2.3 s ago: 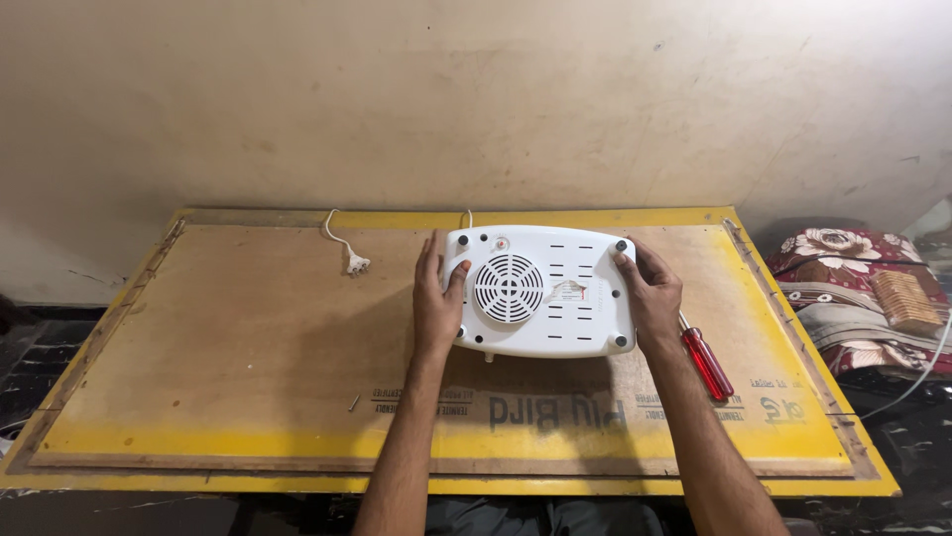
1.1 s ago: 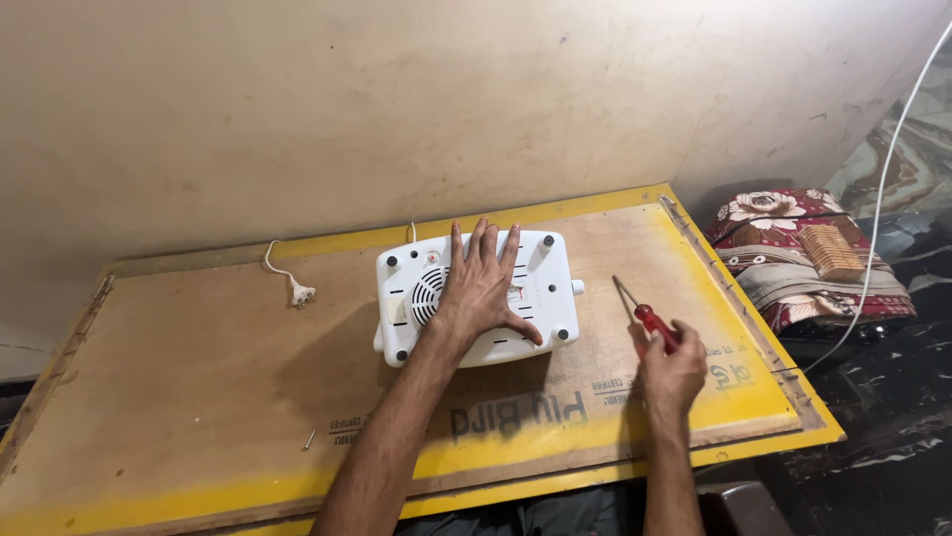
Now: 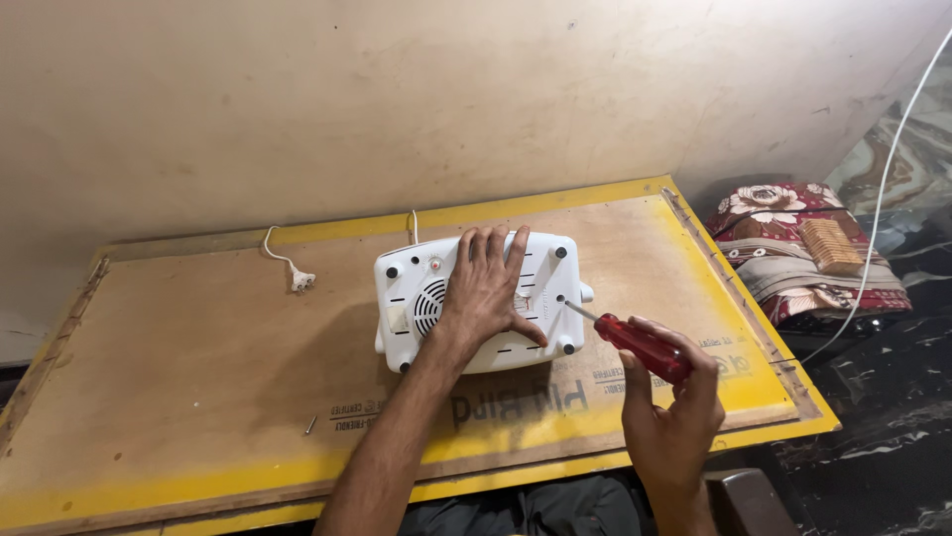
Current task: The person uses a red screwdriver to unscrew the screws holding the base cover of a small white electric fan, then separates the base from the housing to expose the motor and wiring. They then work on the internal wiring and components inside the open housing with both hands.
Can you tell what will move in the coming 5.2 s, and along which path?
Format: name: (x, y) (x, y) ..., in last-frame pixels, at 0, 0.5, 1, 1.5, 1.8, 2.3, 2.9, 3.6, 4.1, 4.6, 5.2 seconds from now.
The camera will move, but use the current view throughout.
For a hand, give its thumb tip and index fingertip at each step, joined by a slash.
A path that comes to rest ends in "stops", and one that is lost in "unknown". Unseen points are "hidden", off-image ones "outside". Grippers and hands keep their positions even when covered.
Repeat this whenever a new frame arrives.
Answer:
red-handled screwdriver: (629, 339) (589, 319) (586, 317) (599, 315) (593, 310) (596, 306) (593, 314) (585, 306) (595, 314) (598, 311) (603, 317)
left hand: (541, 353)/(518, 227) (557, 342)/(524, 228) (570, 310)/(526, 226) (573, 307)/(526, 225) (573, 306)/(526, 225) (575, 299)/(526, 222) (572, 299)/(526, 222) (575, 282)/(527, 222) stops
right hand: (626, 351)/(661, 329) (586, 329)/(604, 305) (602, 322)/(592, 318) (603, 310)/(635, 312) (599, 321)/(613, 308) (605, 301)/(624, 286) (625, 307)/(623, 292) (600, 314)/(608, 312) (631, 293)/(628, 289) (591, 312)/(621, 316) (584, 312)/(617, 249)

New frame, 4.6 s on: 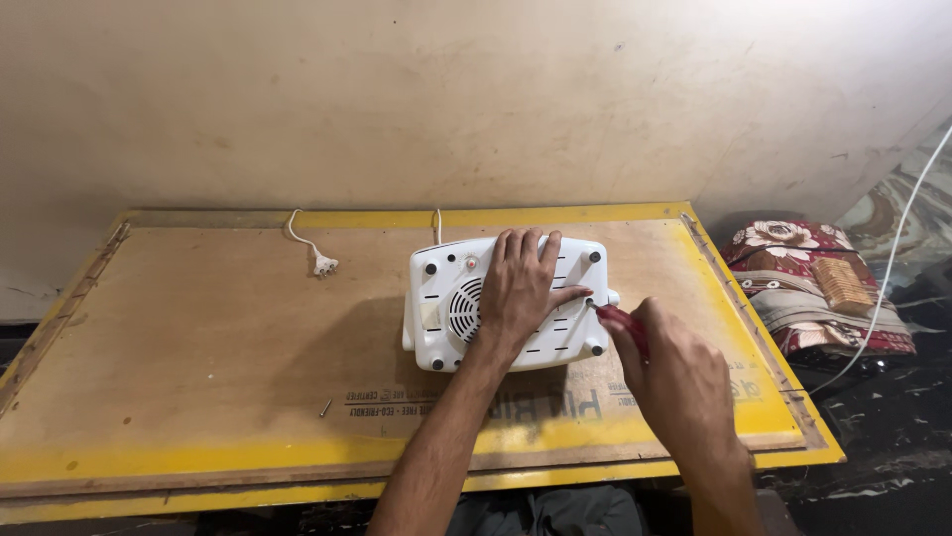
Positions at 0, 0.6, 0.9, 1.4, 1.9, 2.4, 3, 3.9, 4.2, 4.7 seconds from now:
red-handled screwdriver: (622, 323) (630, 326) (612, 311) (635, 326) (628, 324) (620, 323) (616, 319) (668, 313) (648, 317) (640, 326)
right hand: (611, 324)/(639, 331) (604, 324)/(644, 265) (634, 308)/(622, 278) (626, 336)/(665, 321) (630, 335)/(637, 309) (627, 309)/(676, 276) (606, 340)/(609, 318) (652, 340)/(666, 327) (640, 345)/(658, 342) (631, 353)/(651, 344)

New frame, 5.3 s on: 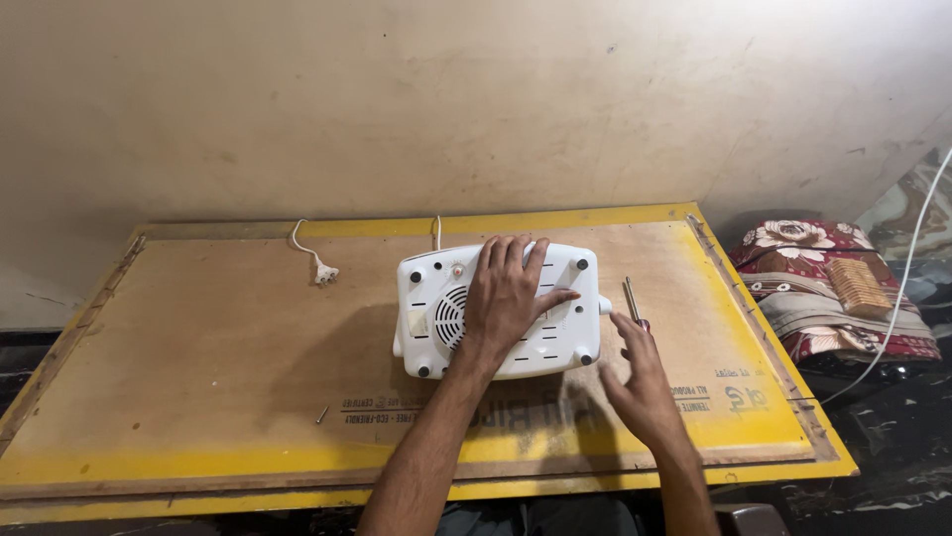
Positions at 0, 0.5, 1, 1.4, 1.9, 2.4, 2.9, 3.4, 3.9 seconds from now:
red-handled screwdriver: (641, 322) (641, 322) (641, 322) (642, 335) (697, 333) (692, 359) (648, 331) (603, 336) (591, 345)
left hand: (579, 298)/(539, 239) (574, 298)/(535, 237) (577, 301)/(539, 240) (574, 311)/(537, 247) (570, 308)/(523, 237) (574, 300)/(520, 246) (577, 300)/(525, 250) (582, 302)/(530, 248) (584, 300)/(534, 247)
right hand: (597, 366)/(619, 313) (571, 376)/(596, 286) (563, 391)/(605, 305) (619, 361)/(643, 338) (695, 355)/(720, 349) (668, 400)/(705, 379) (617, 377)/(648, 349) (601, 358)/(600, 348) (628, 359)/(617, 368)

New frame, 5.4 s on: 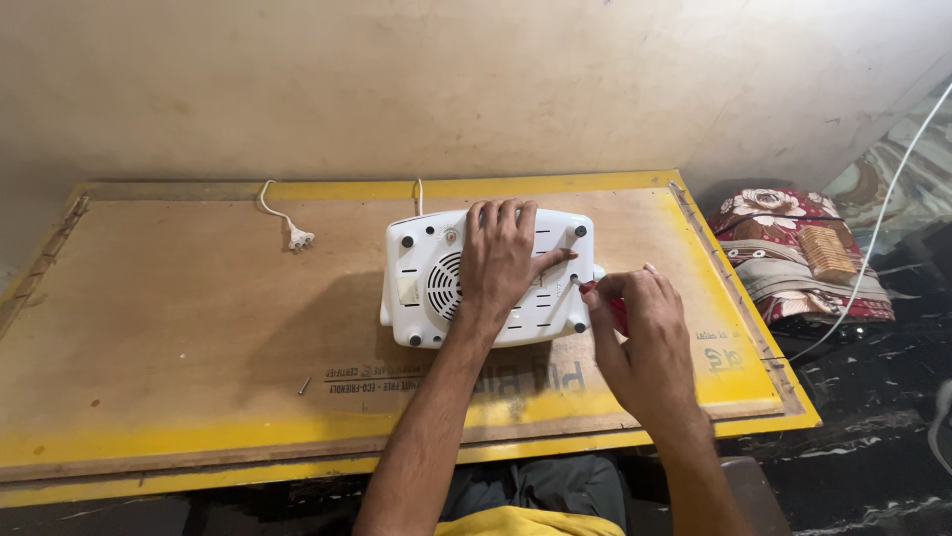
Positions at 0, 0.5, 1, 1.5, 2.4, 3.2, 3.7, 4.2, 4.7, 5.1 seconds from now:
red-handled screwdriver: (601, 301) (598, 295) (593, 287) (589, 285) (597, 298) (613, 300) (600, 291) (598, 289) (587, 280) (586, 278)
left hand: (576, 258)/(526, 204) (576, 259)/(525, 206) (576, 258)/(528, 195) (570, 275)/(530, 197) (579, 290)/(530, 203) (576, 287)/(528, 200) (576, 270)/(528, 199) stops
right hand: (597, 301)/(603, 288) (605, 306)/(621, 296) (601, 302)/(605, 278) (615, 320)/(559, 260) (603, 338)/(603, 270) (613, 324)/(644, 297) (607, 323)/(593, 291) (608, 293)/(607, 241) (618, 317)/(581, 288) (596, 303)/(598, 280)

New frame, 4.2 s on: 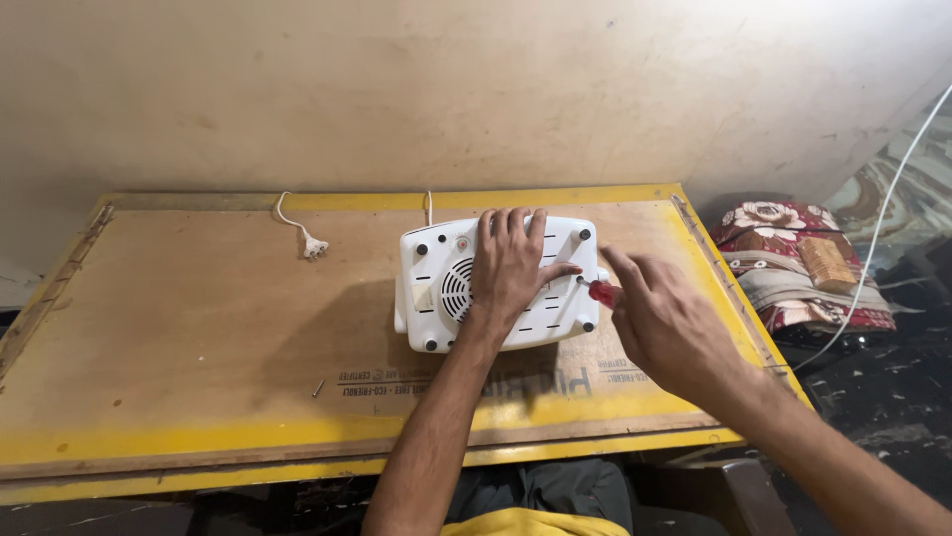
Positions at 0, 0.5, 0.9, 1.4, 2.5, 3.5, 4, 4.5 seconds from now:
red-handled screwdriver: (604, 293) (593, 286) (592, 283) (604, 285) (627, 329) (634, 325) stops
left hand: (581, 274)/(534, 209) (582, 272)/(531, 207) (579, 273)/(531, 209) (580, 272)/(532, 210) (566, 263)/(529, 208) (433, 270)/(412, 243) (429, 279)/(403, 247) (426, 281)/(402, 248)
right hand: (613, 300)/(612, 250) (623, 324)/(587, 296) (602, 310)/(604, 288) (620, 325)/(602, 282) (621, 361)/(647, 326) (579, 339)/(584, 255) (582, 341)/(599, 247) (610, 278)/(612, 243)

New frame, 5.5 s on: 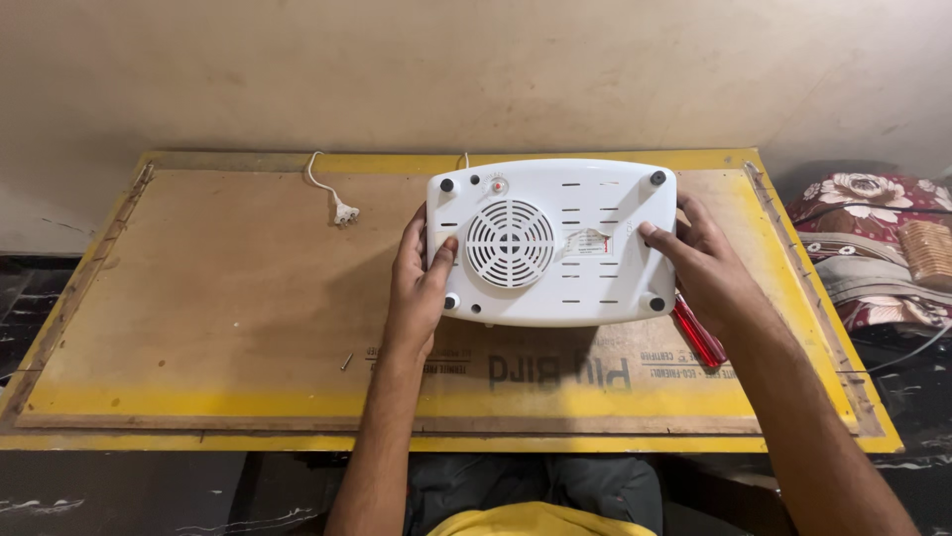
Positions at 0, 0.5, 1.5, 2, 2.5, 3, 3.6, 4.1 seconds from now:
white vented base cover: (552, 243) (564, 284) (554, 280) (557, 267) (551, 273) (548, 293) (577, 309) (611, 291)
left hand: (454, 239)/(440, 202) (463, 280)/(448, 237) (469, 271)/(473, 256) (473, 261)/(475, 248) (465, 272)/(466, 251) (461, 298)/(460, 283) (478, 341)/(478, 315) (495, 363)/(473, 294)
right hand: (646, 224)/(651, 195) (667, 275)/(669, 248) (644, 276)/(646, 249) (645, 267)/(647, 243) (636, 282)/(642, 250) (631, 307)/(632, 280) (667, 289)/(659, 259) (642, 240)/(626, 200)

